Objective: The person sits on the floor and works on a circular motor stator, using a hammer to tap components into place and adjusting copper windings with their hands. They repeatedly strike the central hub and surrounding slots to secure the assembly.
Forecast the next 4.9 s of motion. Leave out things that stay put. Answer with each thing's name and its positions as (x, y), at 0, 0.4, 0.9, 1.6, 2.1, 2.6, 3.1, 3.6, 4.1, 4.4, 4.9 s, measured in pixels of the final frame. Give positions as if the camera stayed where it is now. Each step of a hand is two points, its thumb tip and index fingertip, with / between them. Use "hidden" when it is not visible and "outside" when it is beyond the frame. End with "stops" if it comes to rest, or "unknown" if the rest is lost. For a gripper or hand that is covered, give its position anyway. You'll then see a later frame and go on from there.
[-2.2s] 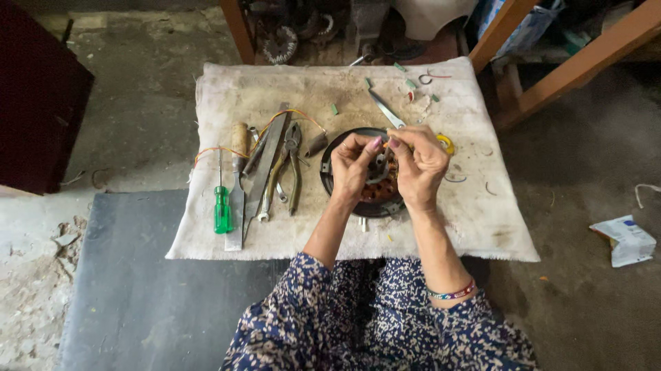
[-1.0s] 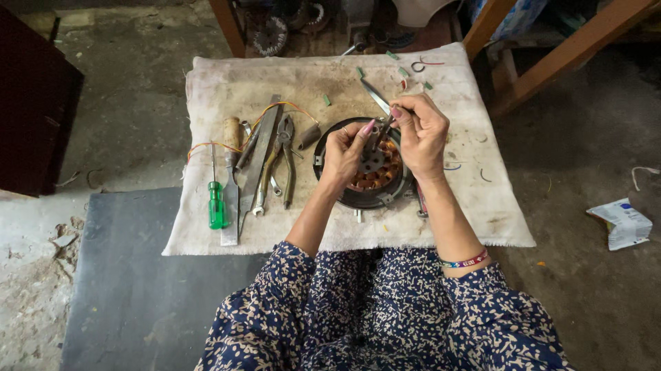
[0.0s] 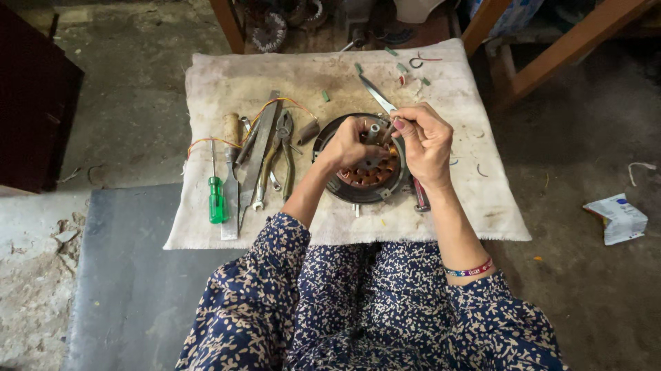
small red-handled hammer: (420, 194) (420, 194) (420, 194) (419, 182) (422, 182) (428, 183) (446, 110) (451, 123) (448, 125) (435, 97) (407, 95)
left hand: (384, 156)/(384, 140) (389, 160)/(391, 152) (389, 155)/(392, 147) (389, 150)/(385, 141) (390, 148)/(386, 143) (385, 143)/(384, 137) (391, 149)/(390, 145) (398, 149)/(406, 148) stops
right hand: (396, 119)/(393, 118) (390, 126)/(387, 124) (390, 135)/(386, 129) (416, 187)/(426, 173) (416, 183)/(420, 174) (421, 180)/(430, 169) (435, 114)/(462, 95) (442, 126)/(468, 109) (441, 125)/(467, 108) (424, 100)/(449, 79) (402, 95)/(421, 68)

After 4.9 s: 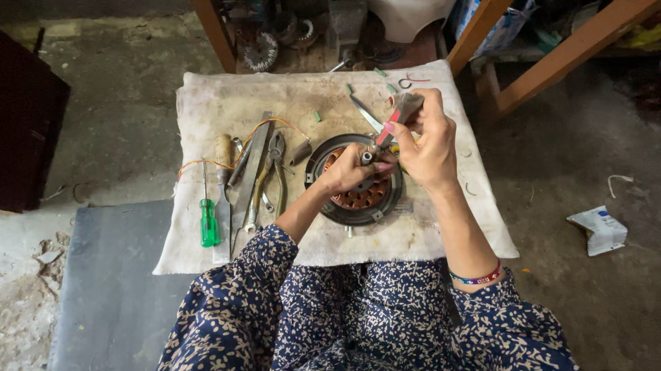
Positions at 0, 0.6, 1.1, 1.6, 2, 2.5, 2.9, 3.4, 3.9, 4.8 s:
small red-handled hammer: (396, 123) (399, 128) (417, 129) (425, 129) (390, 121) (427, 75) (437, 83) (465, 72) (451, 91) hidden
thin metal punch rod: (377, 155) hidden hidden (381, 154) (379, 153) (377, 151) (378, 152) (377, 156) (391, 143) (333, 100)
copper-wound motor stator with shaft: (356, 182) (357, 184) (358, 184) (358, 181) (357, 181) (353, 181) (355, 182) (353, 184) (360, 169) (336, 149)
left hand: (386, 168)/(393, 163) (386, 169)/(393, 161) (390, 170)/(385, 176) (392, 179)/(370, 168) (384, 176)/(367, 166) (381, 172)/(368, 168) (384, 173)/(370, 170) (381, 177)/(368, 170) (391, 168)/(374, 157) (352, 120)/(335, 122)
right hand: (390, 120)/(408, 96) (393, 125)/(411, 103) (411, 126)/(433, 109) (418, 126)/(438, 109) (384, 120)/(399, 96) (418, 81)/(448, 54) (438, 80)/(462, 62) (460, 82)/(505, 62) (440, 100)/(488, 76) (398, 184)/(411, 186)

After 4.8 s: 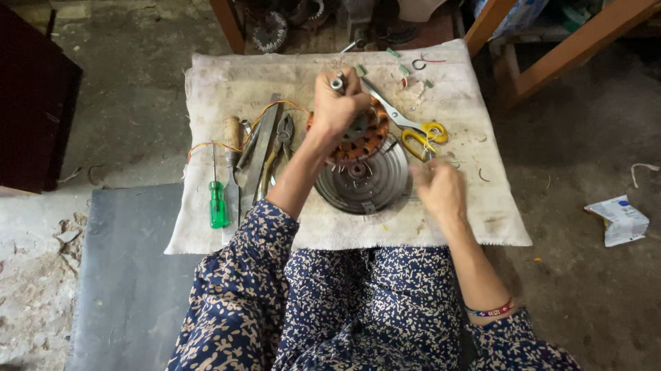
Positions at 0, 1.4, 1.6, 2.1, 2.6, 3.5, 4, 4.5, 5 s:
thin metal punch rod: (346, 76) hidden hidden (355, 129) (353, 137) (421, 162) (456, 174) stops
copper-wound motor stator with shaft: (348, 129) (355, 154) (354, 154) (349, 161) (352, 158) stops
round black motor housing cover: (360, 171) (441, 89) stops
left hand: (366, 99)/(347, 100) (374, 142)/(361, 140) (370, 141)/(355, 139) (364, 154)/(366, 134) (352, 165)/(353, 98) (322, 169)/(302, 143) (317, 166)/(302, 143) (341, 178)/(335, 178) (298, 162)/(316, 162)
right hand: (411, 167)/(425, 170) (462, 115)/(459, 115) (459, 109)/(458, 116) (369, 130)/(371, 113) (349, 139)/(344, 130) (435, 143)/(442, 137) (417, 172)/(416, 169) (407, 160)/(406, 167) (392, 140)/(391, 150)

